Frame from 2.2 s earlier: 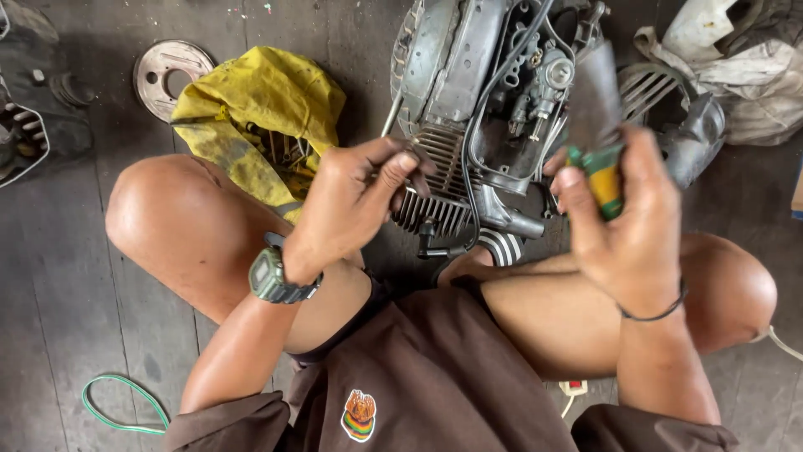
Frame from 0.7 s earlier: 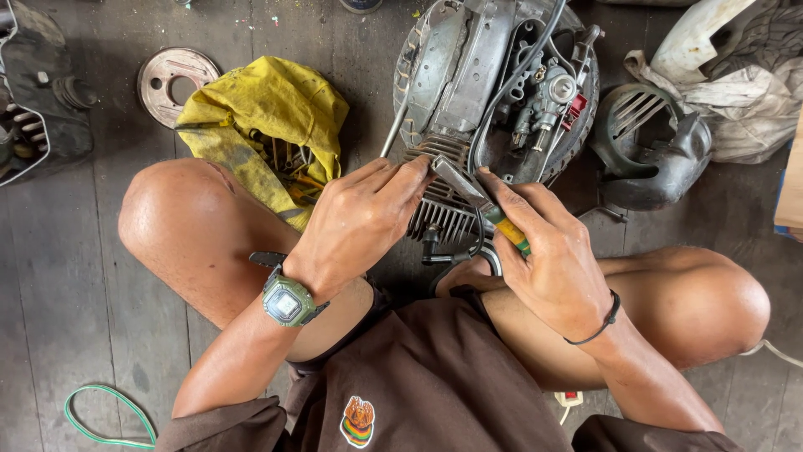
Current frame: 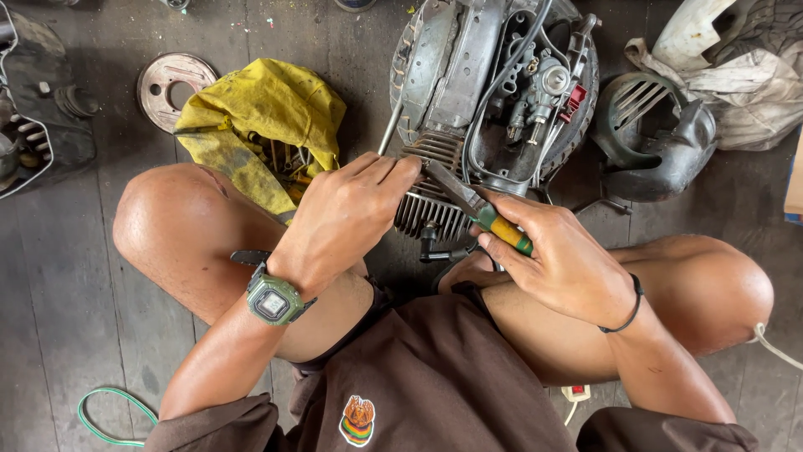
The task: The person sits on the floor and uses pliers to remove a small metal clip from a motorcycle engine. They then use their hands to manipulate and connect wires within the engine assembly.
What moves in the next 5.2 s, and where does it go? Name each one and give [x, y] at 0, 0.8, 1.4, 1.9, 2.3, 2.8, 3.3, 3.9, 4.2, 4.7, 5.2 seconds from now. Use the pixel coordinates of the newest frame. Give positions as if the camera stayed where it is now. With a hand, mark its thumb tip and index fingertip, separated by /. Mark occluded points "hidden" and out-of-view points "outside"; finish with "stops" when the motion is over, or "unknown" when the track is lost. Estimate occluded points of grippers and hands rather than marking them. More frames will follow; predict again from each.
pliers with green and yellow handles: [481, 211] [483, 213] [480, 212] [483, 213] [483, 214] [486, 214] [468, 303] [389, 231] [386, 223] [442, 371] [442, 371]
small metal part resembling a spark plug: [420, 167] [424, 165] [418, 165] [424, 167] [425, 169] [426, 164] [377, 146] [341, 148] [344, 143] [354, 147] [380, 145]
left hand: [397, 184]/[406, 167] [401, 184]/[415, 161] [417, 181]/[409, 179] [412, 185]/[404, 182] [411, 190]/[406, 186] [416, 180]/[407, 177] [376, 159]/[393, 149] [341, 158]/[357, 167] [341, 153]/[360, 163] [352, 155]/[367, 166] [380, 154]/[380, 152]
right hand: [488, 246]/[478, 220] [485, 243]/[488, 231] [482, 239]/[476, 219] [482, 237]/[481, 216] [488, 240]/[473, 202] [485, 237]/[484, 217] [495, 320]/[476, 303] [428, 252]/[418, 237] [410, 246]/[419, 233] [408, 222]/[416, 224] [399, 266]/[398, 266]

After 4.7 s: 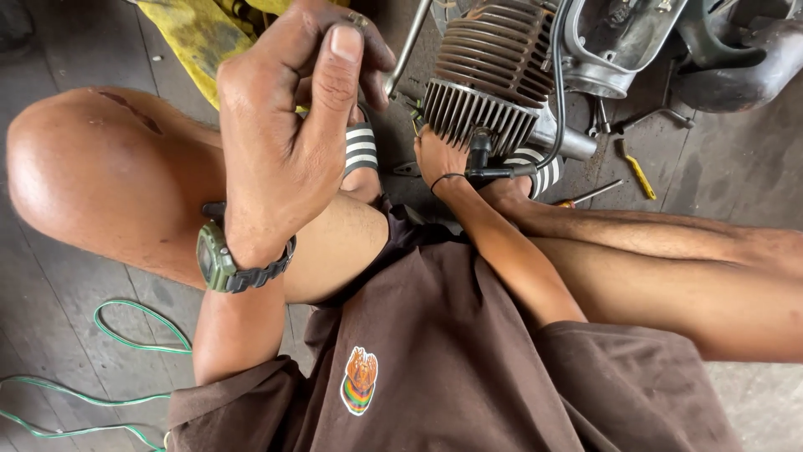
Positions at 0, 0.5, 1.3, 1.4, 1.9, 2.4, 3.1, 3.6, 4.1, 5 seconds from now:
small metal part resembling a spark plug: [356, 21] [405, 17] hidden hidden hidden hidden outside [649, 203] [655, 169] [658, 185]
short yellow wire: hidden hidden hidden hidden hidden outside [800, 92] [651, 181] [749, 172] [687, 175]
left hand: [353, 37]/[379, 60] [404, 35]/[404, 32] unknown
right hand: [420, 137]/[430, 139] [417, 203]/[416, 202] [793, 266]/[715, 251] unknown

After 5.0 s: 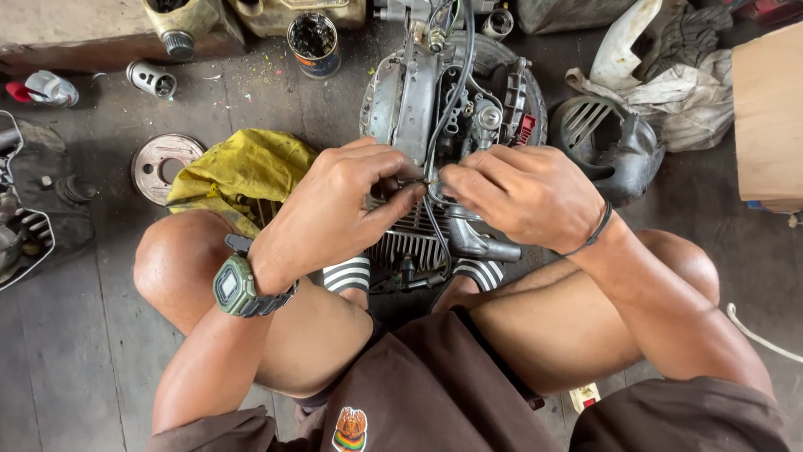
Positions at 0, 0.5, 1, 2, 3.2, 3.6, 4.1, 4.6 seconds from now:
small metal part resembling a spark plug: [412, 183] [413, 180] [417, 180] [425, 189] [423, 157] [423, 150] [434, 143] [440, 171]
short yellow wire: [434, 183] [447, 175] [445, 174] [442, 193] [451, 161] [452, 150] [444, 142] [448, 168]
left hand: [412, 194]/[405, 182] [418, 192]/[410, 179] [422, 190]/[416, 180] [425, 201]/[419, 188] [411, 152]/[430, 172] [409, 154]/[422, 158] [429, 155]/[438, 139] [436, 182]/[435, 178]
right hand: [458, 181]/[452, 167] [460, 192]/[458, 145] [459, 162]/[468, 199] [457, 186]/[459, 181] [471, 165]/[478, 156] [480, 158]/[484, 145] [454, 156]/[450, 158] [459, 171]/[462, 130]

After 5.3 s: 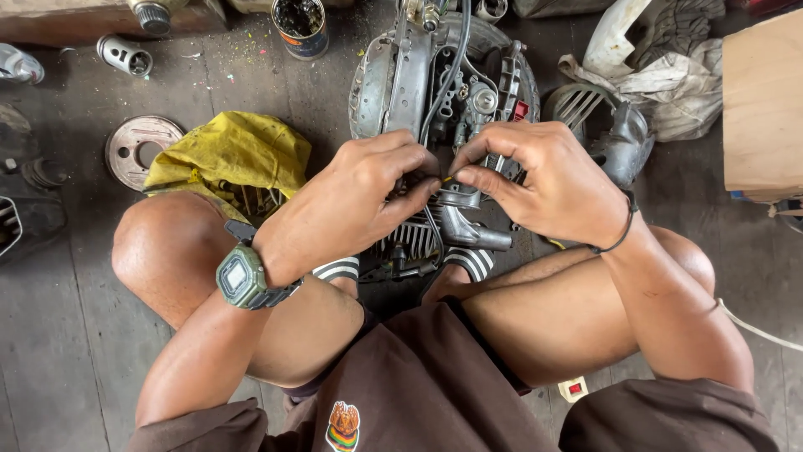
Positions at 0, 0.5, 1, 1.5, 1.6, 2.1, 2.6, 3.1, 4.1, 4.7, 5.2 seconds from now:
short yellow wire: [447, 180] [446, 193] [434, 207] [429, 203] [425, 203] [426, 211] [428, 209] [430, 203] [445, 180] [447, 183] [436, 210]
left hand: [425, 192]/[424, 175] [430, 202]/[432, 187] [429, 204]/[430, 194] [426, 197]/[430, 197] [423, 195]/[418, 200] [427, 203]/[426, 214] [429, 201]/[429, 205] [424, 199]/[426, 189] [424, 193]/[421, 178] [429, 192]/[430, 181] [436, 200]/[433, 206]
right hand: [463, 179]/[465, 172] [458, 197]/[461, 184] [454, 179]/[458, 183] [464, 165]/[455, 162] [478, 162]/[466, 157] [454, 191]/[454, 174] [455, 184]/[455, 174] [472, 180]/[467, 160] [462, 175]/[462, 177] [464, 189]/[456, 183] [469, 198]/[466, 184]

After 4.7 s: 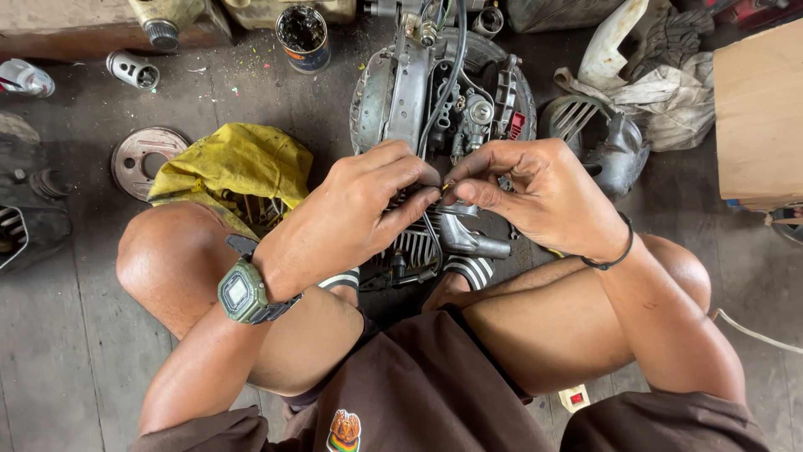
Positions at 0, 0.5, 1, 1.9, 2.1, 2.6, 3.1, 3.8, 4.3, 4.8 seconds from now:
small metal part resembling a spark plug: [424, 188] [430, 194] [429, 195] [441, 201] [442, 204] [424, 180] [420, 185] [392, 190] [390, 182] [371, 186]
short yellow wire: [444, 188] [433, 215] [431, 216] [432, 223] [434, 227] [439, 182] [416, 205] [415, 190] [415, 180] [397, 180]
left hand: [427, 198]/[427, 187] [434, 205]/[431, 211] [430, 206]/[429, 215] [434, 210]/[434, 224] [436, 217]/[436, 229] [425, 191]/[426, 181] [416, 196]/[414, 197] [408, 197]/[407, 187] [397, 195]/[393, 180] [377, 199]/[374, 179]
right hand: [461, 194]/[453, 189] [466, 203]/[463, 189] [472, 186]/[464, 167] [466, 220]/[468, 208] [474, 211]/[471, 211] [452, 182]/[452, 188] [468, 162]/[470, 157] [497, 123]/[504, 110] [427, 177]/[423, 160] [411, 170]/[406, 166]

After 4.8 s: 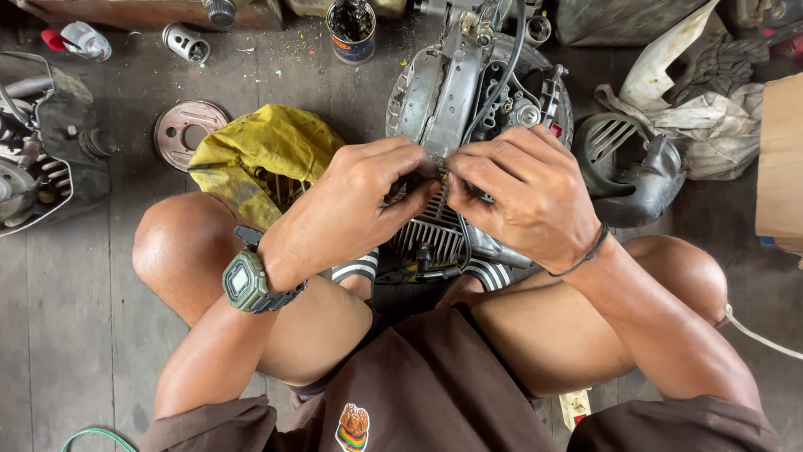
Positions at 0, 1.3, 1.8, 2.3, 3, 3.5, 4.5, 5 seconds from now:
small metal part resembling a spark plug: [417, 181] [404, 186] [414, 176] [423, 183] [412, 182] [403, 186] [387, 174] [379, 170]
short yellow wire: [443, 177] [442, 183] [438, 180] [440, 188] [442, 182] [435, 188] [419, 174] [410, 167]
left hand: [421, 195]/[421, 174] [418, 189]/[420, 177] [422, 188]/[415, 181] [425, 197]/[421, 190] [423, 194]/[427, 181] [411, 199]/[412, 187] [398, 186]/[391, 174] [384, 182]/[389, 168]
right hand: [457, 169]/[455, 165] [460, 184]/[455, 186] [466, 169]/[463, 157] [456, 173]/[459, 171] [459, 186]/[455, 176] [456, 185]/[450, 165] [456, 170]/[454, 156] [427, 164]/[433, 160]

